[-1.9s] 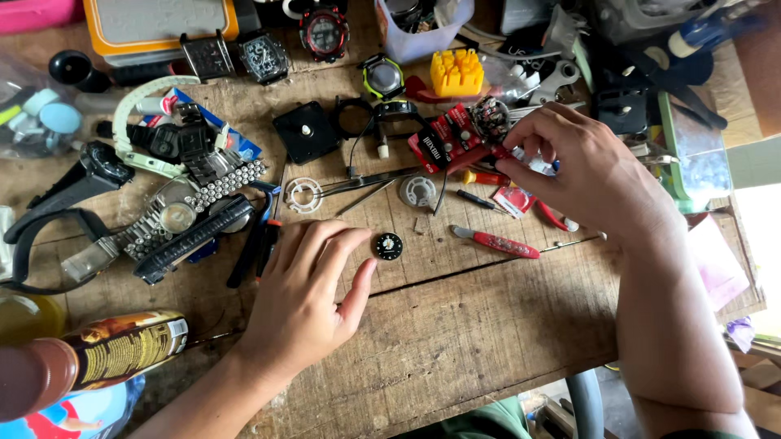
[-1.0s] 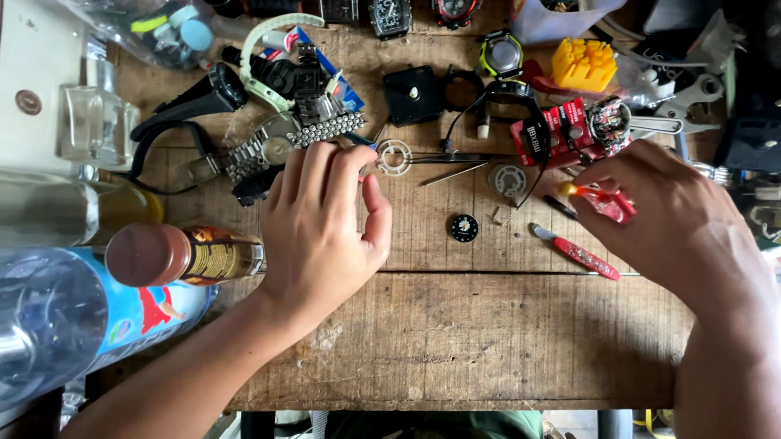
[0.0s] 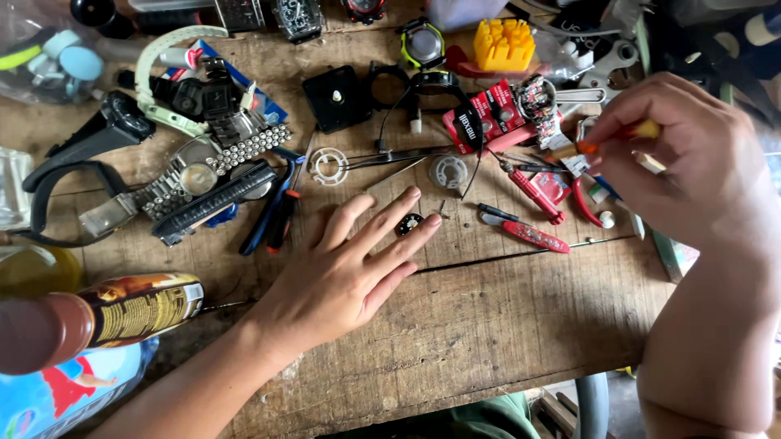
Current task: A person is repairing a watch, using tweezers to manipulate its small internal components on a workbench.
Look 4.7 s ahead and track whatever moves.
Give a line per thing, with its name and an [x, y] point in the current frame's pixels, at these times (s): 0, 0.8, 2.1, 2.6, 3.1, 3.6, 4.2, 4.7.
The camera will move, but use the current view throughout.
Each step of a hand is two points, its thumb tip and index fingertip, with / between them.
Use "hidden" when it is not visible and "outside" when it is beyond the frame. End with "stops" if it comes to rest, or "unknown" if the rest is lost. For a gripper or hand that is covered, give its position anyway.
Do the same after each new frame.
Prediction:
round black watch dial with movement: [410, 224] [419, 241] [402, 240] stops
orange tool with yellow end: [613, 140] hidden [567, 159] stops
small black precision screwdriver: [497, 212] [497, 212] [492, 236] [464, 241] [444, 249] [441, 248] [492, 212] hidden
left hand: [413, 268]/[436, 219] [418, 264]/[432, 223] [408, 264]/[403, 225] [402, 257]/[399, 225] [398, 263]/[395, 233] [399, 261]/[391, 236] [402, 254]/[397, 228] [401, 255]/[398, 231]
right hand: [597, 148]/[592, 141] [531, 177]/[528, 162] [474, 247]/[469, 236] [446, 253]/[444, 241] [427, 258]/[426, 249] [421, 260]/[422, 248] [517, 192]/[527, 178] [487, 205]/[501, 195]

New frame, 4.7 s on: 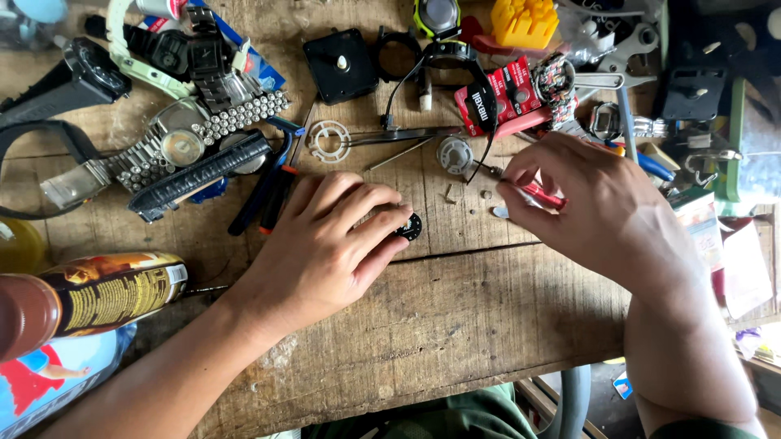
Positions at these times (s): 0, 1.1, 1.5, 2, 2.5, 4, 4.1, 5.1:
small black precision screwdriver: hidden [460, 238] [464, 236] [462, 236] [461, 239] [456, 242] [457, 244] [477, 218]
right hand: [500, 189]/[515, 180] [453, 246]/[453, 236] [448, 243]/[451, 229] [447, 246]/[443, 233] [444, 246]/[450, 232] [431, 245]/[442, 243] [432, 246]/[441, 245] [460, 225]/[462, 209]

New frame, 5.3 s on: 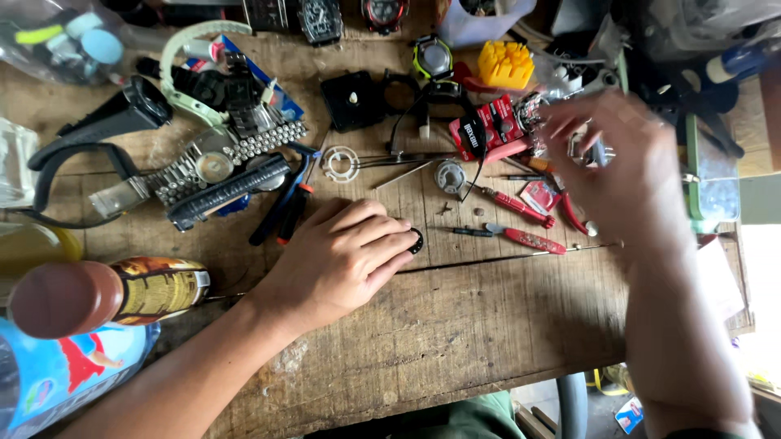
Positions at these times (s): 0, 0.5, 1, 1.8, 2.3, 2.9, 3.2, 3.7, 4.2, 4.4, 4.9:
left hand: [410, 253]/[415, 235] [407, 255]/[413, 240] [410, 255]/[416, 236] [416, 252]/[418, 227] [413, 250]/[401, 244] [406, 254]/[400, 238] [405, 255]/[408, 225] [406, 253]/[409, 220] [403, 247]/[402, 214] [402, 241]/[400, 215] [401, 238]/[400, 217]
right hand: [550, 134]/[541, 115] [627, 26]/outside [609, 41]/[598, 6] [470, 208]/[456, 198] [423, 252]/[418, 221] [417, 256]/[419, 218] [420, 254]/[421, 217] [420, 248]/[421, 223] [415, 245]/[416, 221] [413, 242]/[408, 222] [415, 239]/[414, 221]

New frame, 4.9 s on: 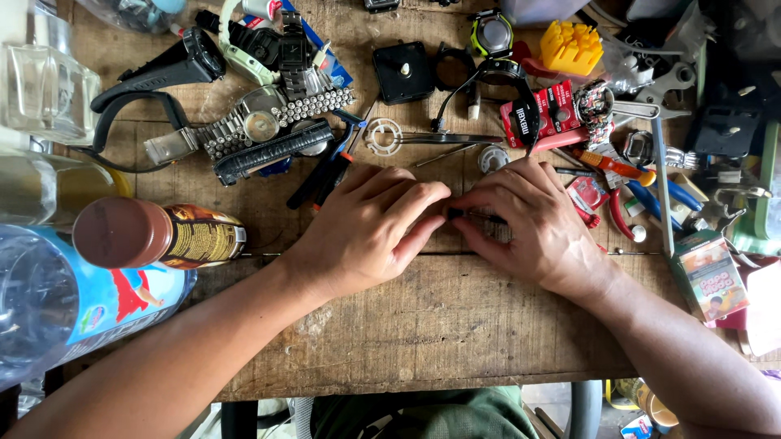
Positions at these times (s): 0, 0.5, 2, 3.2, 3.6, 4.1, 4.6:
round black watch dial with movement: [454, 213] [456, 205] [438, 209] stops
small black precision screwdriver: [515, 219] [515, 219] [515, 219] [515, 219] [515, 219] [508, 221] [493, 219]
right hand: [455, 220]/[457, 202] [465, 201]/[469, 190] [488, 196]/[491, 186] [564, 181]/[571, 169] [563, 177]/[572, 163] [491, 220]/[505, 214] [471, 221]/[473, 209]

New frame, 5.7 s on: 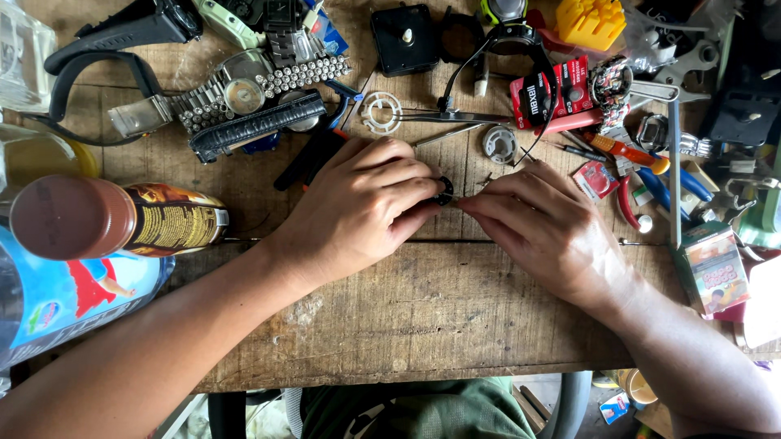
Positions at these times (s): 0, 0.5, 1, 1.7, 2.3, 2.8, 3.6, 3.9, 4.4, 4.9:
round black watch dial with movement: [442, 190] [442, 190] [441, 191] [442, 190] [442, 191] [442, 191] [442, 193] [444, 190] [449, 189] [459, 183]
small black precision screwdriver: [464, 202] [463, 209] [466, 210] [493, 210] [488, 209] [488, 207] [501, 193] [493, 190] hidden hidden
left hand: [438, 210]/[438, 187] [437, 208]/[440, 190] [439, 208]/[439, 192] [439, 208]/[440, 190] [436, 209]/[438, 188] [437, 207]/[441, 189] [436, 208]/[444, 179] [441, 206]/[454, 167] [448, 201]/[458, 169] [432, 180]/[449, 159]
right hand: [472, 210]/[463, 202] [471, 218]/[462, 212] [468, 219]/[466, 207] [471, 210]/[470, 196] [466, 210]/[466, 198] [467, 210]/[466, 198] [478, 191]/[479, 179] [480, 193]/[480, 177] [463, 194]/[471, 182] [477, 186]/[481, 175]

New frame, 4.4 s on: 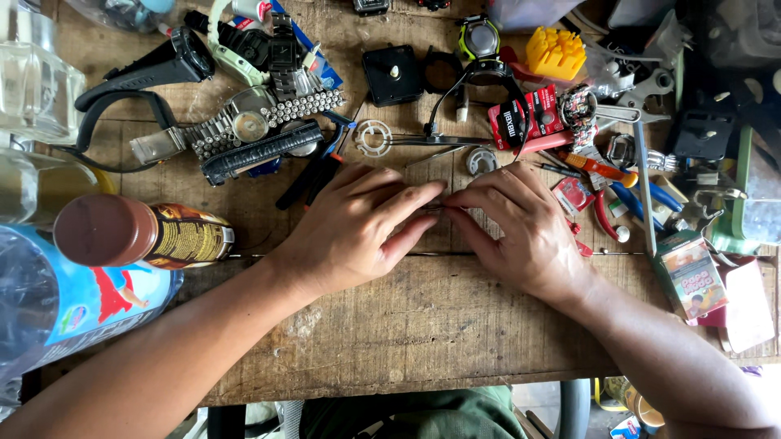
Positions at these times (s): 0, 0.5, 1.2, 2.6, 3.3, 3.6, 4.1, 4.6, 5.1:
round black watch dial with movement: [434, 205] [443, 199] [450, 201] [464, 202] [459, 238] [455, 226] [454, 233] [461, 240] [462, 242]
left hand: [433, 216]/[440, 187] [419, 198]/[432, 178] [419, 205]/[435, 182] [418, 220]/[438, 192] [463, 266]/[477, 217] [454, 247]/[460, 202] [445, 256]/[453, 214] [447, 264]/[460, 228] [447, 264]/[458, 244]
right hand: [448, 210]/[454, 198] [460, 202]/[463, 192] [467, 202]/[470, 199] [481, 206]/[485, 200] [473, 233]/[462, 239] [478, 236]/[474, 213] [463, 248]/[465, 224] [464, 251]/[469, 232] [467, 252]/[469, 230]

